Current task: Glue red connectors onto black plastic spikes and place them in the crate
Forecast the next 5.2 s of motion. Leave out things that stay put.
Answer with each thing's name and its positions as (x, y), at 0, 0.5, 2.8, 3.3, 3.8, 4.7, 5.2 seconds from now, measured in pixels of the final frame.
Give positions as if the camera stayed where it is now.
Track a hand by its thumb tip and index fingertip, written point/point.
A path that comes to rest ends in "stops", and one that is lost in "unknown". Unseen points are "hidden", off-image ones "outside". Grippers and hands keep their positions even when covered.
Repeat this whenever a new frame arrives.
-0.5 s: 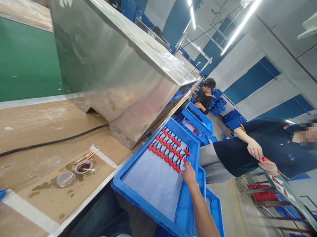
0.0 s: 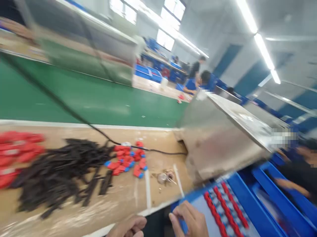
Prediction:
thin glue swab: (172, 180) (172, 180) (173, 174) (173, 173) (177, 173) (158, 197) (158, 194)
right hand: (174, 212)/(173, 219) (122, 180)/(114, 173) (172, 175)/(168, 175) (176, 172)/(173, 173) (183, 168)/(179, 174) (165, 202)/(161, 202) (167, 195)/(163, 201)

